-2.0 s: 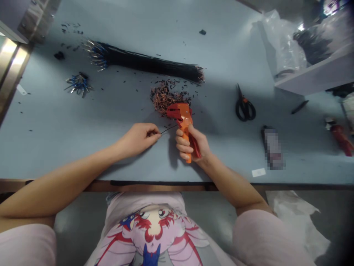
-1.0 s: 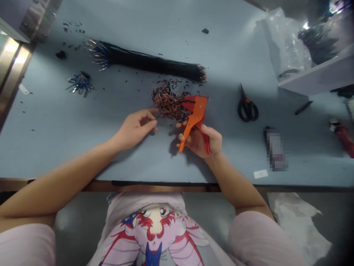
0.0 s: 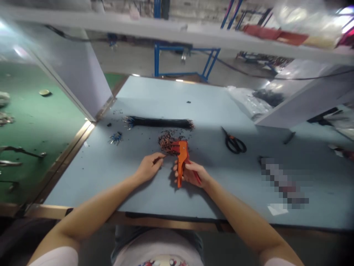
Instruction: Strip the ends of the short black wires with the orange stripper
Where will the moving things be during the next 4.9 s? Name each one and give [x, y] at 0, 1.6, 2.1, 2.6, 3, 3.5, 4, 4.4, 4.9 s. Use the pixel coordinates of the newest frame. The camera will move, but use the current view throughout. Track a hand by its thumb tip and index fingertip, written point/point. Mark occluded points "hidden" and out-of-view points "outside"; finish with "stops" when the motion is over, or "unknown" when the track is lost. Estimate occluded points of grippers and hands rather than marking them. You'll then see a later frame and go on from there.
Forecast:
short black wire: [160, 158] hidden [157, 153] [158, 148] [156, 154] [156, 155] [158, 158] [158, 159] [159, 161]
left hand: [162, 160]/[166, 158] [164, 164]/[171, 159] [158, 154]/[162, 152] [161, 149]/[164, 145] [158, 152]/[161, 149] [159, 153]/[161, 153] [161, 156]/[163, 154] stops

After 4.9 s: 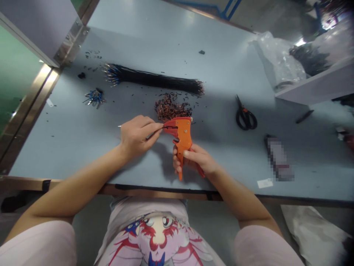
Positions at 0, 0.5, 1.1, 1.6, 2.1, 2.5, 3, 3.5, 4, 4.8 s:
orange wire stripper: [184, 139] [185, 140] [185, 140] [191, 136] [186, 137] [185, 139] [184, 141] [185, 142] [192, 136] [188, 139]
right hand: [183, 152]/[175, 154] [186, 153]/[177, 155] [184, 154]/[178, 157] [195, 148]/[182, 150] [190, 153]/[176, 150] [187, 160]/[175, 154] [184, 157]/[174, 157] [182, 156]/[179, 160] [194, 146]/[183, 148] [188, 158]/[176, 155]

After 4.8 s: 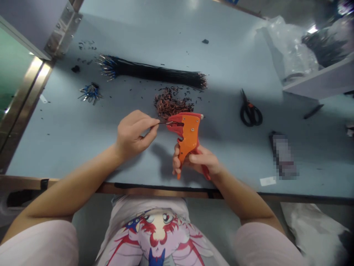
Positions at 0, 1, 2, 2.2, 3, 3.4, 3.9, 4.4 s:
orange wire stripper: [190, 137] [189, 140] [203, 129] [202, 129] [188, 138] [187, 140] stops
short black wire: [151, 127] [153, 129] [146, 121] [145, 120] [149, 122] [153, 130] stops
left hand: [156, 125]/[160, 126] [157, 128]/[160, 129] [151, 120]/[155, 118] [149, 120]/[154, 117] [154, 121]/[159, 120] [157, 127]/[164, 126] [161, 130]/[164, 130] [161, 129]/[164, 130]
right hand: [190, 158]/[177, 154] [188, 162]/[176, 156] [207, 138]/[195, 136] [206, 139]/[193, 136] [186, 161]/[173, 152] [186, 163]/[173, 155] [183, 162]/[174, 158] [182, 161]/[175, 159]

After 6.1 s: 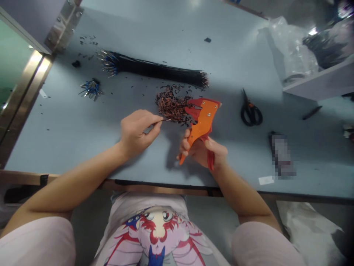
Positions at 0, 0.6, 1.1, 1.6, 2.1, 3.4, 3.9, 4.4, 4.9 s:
orange wire stripper: [201, 127] [197, 128] [195, 132] [201, 125] [206, 123] [188, 137] stops
short black wire: [154, 124] [160, 134] [166, 144] [153, 118] [155, 122] [165, 136] [166, 139] stops
left hand: [160, 122]/[163, 123] [167, 137]/[171, 138] [173, 147]/[175, 149] [159, 118]/[160, 119] [162, 121]/[163, 122] [175, 138]/[178, 139] [175, 141]/[181, 142] [176, 142]/[181, 144] [177, 144]/[181, 146]
right hand: [206, 143]/[188, 136] [186, 150]/[183, 138] [181, 148]/[182, 142] [190, 138]/[190, 130] [194, 142]/[189, 124] [190, 149]/[177, 148] [189, 150]/[179, 153] stops

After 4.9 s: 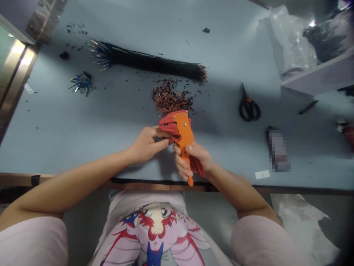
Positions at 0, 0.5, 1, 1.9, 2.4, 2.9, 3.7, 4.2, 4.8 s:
orange wire stripper: [185, 135] [190, 126] [199, 120] [186, 126] [195, 132] [195, 137] [200, 130] [196, 128] [192, 132]
short black wire: [163, 138] [165, 132] [166, 129] [160, 116] [169, 131] [171, 137] [172, 137] [170, 132] [169, 131]
left hand: [175, 141]/[179, 142] [168, 133]/[170, 135] [166, 131]/[166, 132] [163, 120]/[165, 118] [172, 132]/[172, 133] [176, 140]/[177, 140] [176, 140]/[175, 140] [172, 134]/[172, 134] [171, 134]/[173, 133]
right hand: [185, 145]/[179, 152] [188, 126]/[184, 137] [212, 114]/[190, 125] [188, 145]/[173, 132] [198, 150]/[181, 146] [198, 154]/[185, 155] [199, 144]/[193, 152] [208, 141]/[183, 142] [195, 145]/[180, 145]

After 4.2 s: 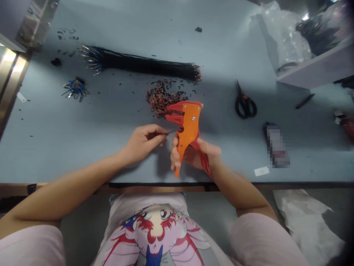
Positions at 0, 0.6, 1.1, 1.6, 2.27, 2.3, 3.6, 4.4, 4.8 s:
orange wire stripper: [190, 129] [186, 133] [187, 136] [187, 134] [194, 121] [194, 120] [180, 128] [177, 131] [177, 133]
short black wire: [165, 134] [164, 133] [166, 140] [167, 140] [148, 117] [148, 117] [144, 115] [148, 120] [148, 121]
left hand: [167, 136]/[167, 136] [166, 136]/[168, 134] [169, 143]/[174, 141] [168, 143]/[174, 141] [153, 120]/[153, 119] [153, 120]/[153, 119] [147, 116]/[149, 116] [151, 121]/[154, 121] [152, 121]/[154, 122]
right hand: [202, 142]/[178, 144] [190, 147]/[175, 147] [189, 150]/[179, 154] [188, 146]/[183, 156] [203, 120]/[185, 123] [203, 121]/[185, 122] [177, 147]/[167, 135] [177, 150]/[166, 141] [177, 149]/[167, 145]

